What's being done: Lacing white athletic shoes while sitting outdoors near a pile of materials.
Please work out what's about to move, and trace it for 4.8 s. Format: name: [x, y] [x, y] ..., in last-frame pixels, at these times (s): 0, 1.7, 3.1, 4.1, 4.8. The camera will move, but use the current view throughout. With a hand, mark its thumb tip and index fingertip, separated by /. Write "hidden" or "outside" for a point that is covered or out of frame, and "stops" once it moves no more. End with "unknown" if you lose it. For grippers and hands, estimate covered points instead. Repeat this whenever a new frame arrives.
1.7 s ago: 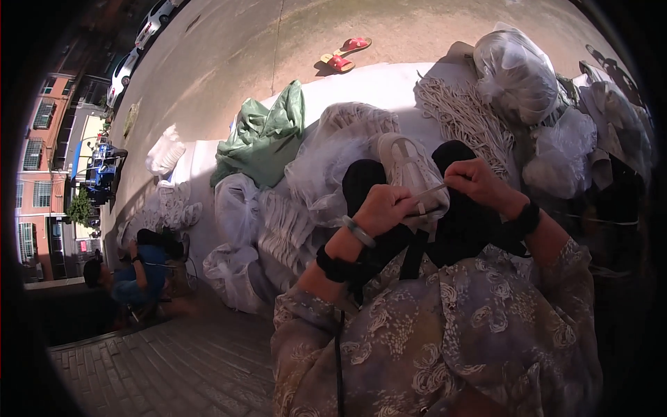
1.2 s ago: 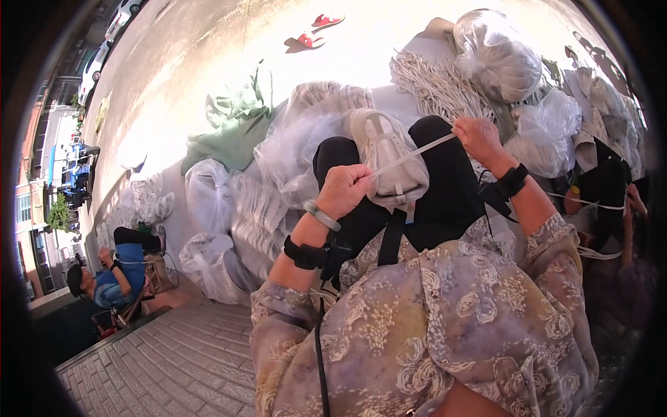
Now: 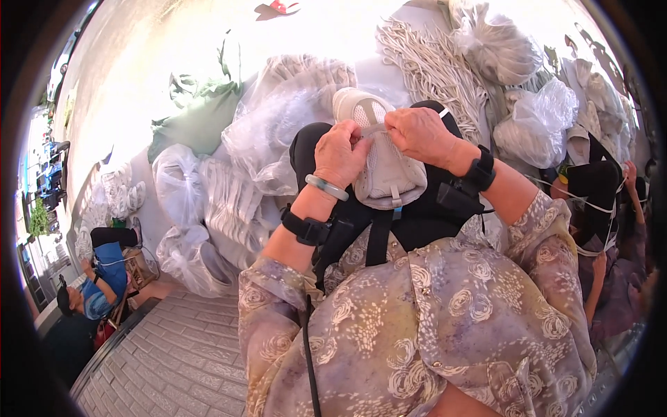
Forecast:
white flat shoelace: [374, 128] [369, 128] [359, 139] [380, 135] [362, 117]
left hand: [367, 142]/[357, 137] [369, 142]/[357, 139] [235, 190]/[231, 194] [166, 174]/[164, 173] [46, 194]/[45, 185]
right hand: [395, 130]/[396, 130] [385, 136]/[382, 129] [431, 127]/[423, 114] [519, 109]/[517, 101] unknown

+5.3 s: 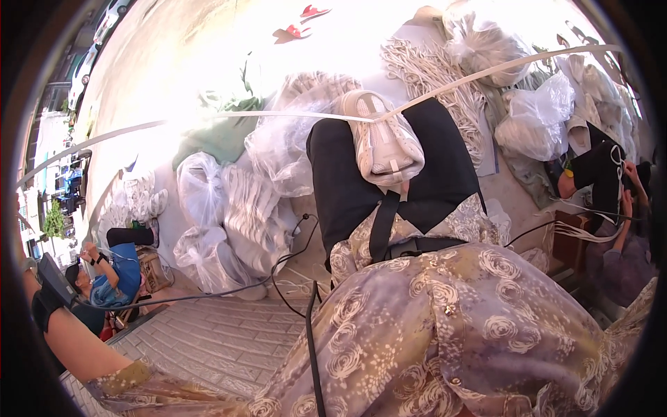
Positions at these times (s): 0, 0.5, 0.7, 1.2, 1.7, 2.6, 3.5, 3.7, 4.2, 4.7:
white flat shoelace: [374, 121] [369, 120] [376, 118] [372, 111] [376, 128] [379, 107] [368, 125] [365, 128] [371, 124] [364, 114]

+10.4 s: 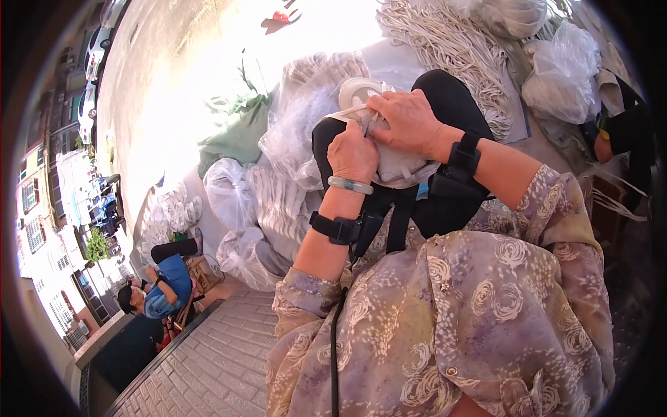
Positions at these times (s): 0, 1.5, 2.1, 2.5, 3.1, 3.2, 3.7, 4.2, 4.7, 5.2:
white athletic shoe: [382, 136] [387, 141] [387, 136] [383, 131] [387, 136] [386, 135] [384, 126] [386, 122] [389, 125] [386, 128]
white flat shoelace: [352, 109] [364, 102] [364, 107] [369, 109] [359, 93] [358, 84] [379, 106] [384, 108] [430, 139] [389, 128]
left hand: [365, 137]/[357, 132] [371, 123]/[379, 111] [367, 119]/[371, 113] [368, 118]/[372, 112] [370, 117]/[378, 109] [372, 114]/[377, 108] [374, 115]/[368, 105] [365, 115]/[359, 115] [373, 120]/[363, 112] [341, 111]/[334, 103]
right hand: [380, 131]/[376, 110] [380, 119]/[374, 112] [386, 127]/[388, 125] [387, 129]/[384, 124] [383, 117]/[384, 117] [378, 116]/[382, 116] [397, 135]/[409, 129] [394, 116]/[410, 129] [558, 176]/[563, 188] [443, 143]/[449, 139]

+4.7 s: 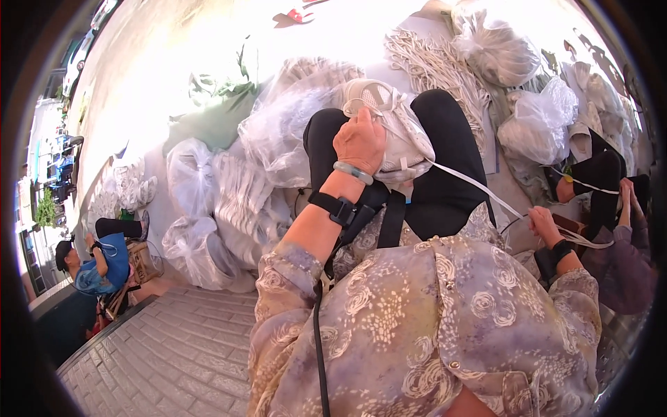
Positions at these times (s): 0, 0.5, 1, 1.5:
white flat shoelace: [421, 156] [391, 134] [391, 134] [399, 144]
left hand: [376, 123]/[368, 114] [346, 108]/[340, 99] [350, 103]/[358, 113] [370, 127]/[366, 113]
right hand: [529, 210]/[532, 222] [443, 156]/[447, 154] [446, 189]/[455, 184] [472, 200]/[480, 198]

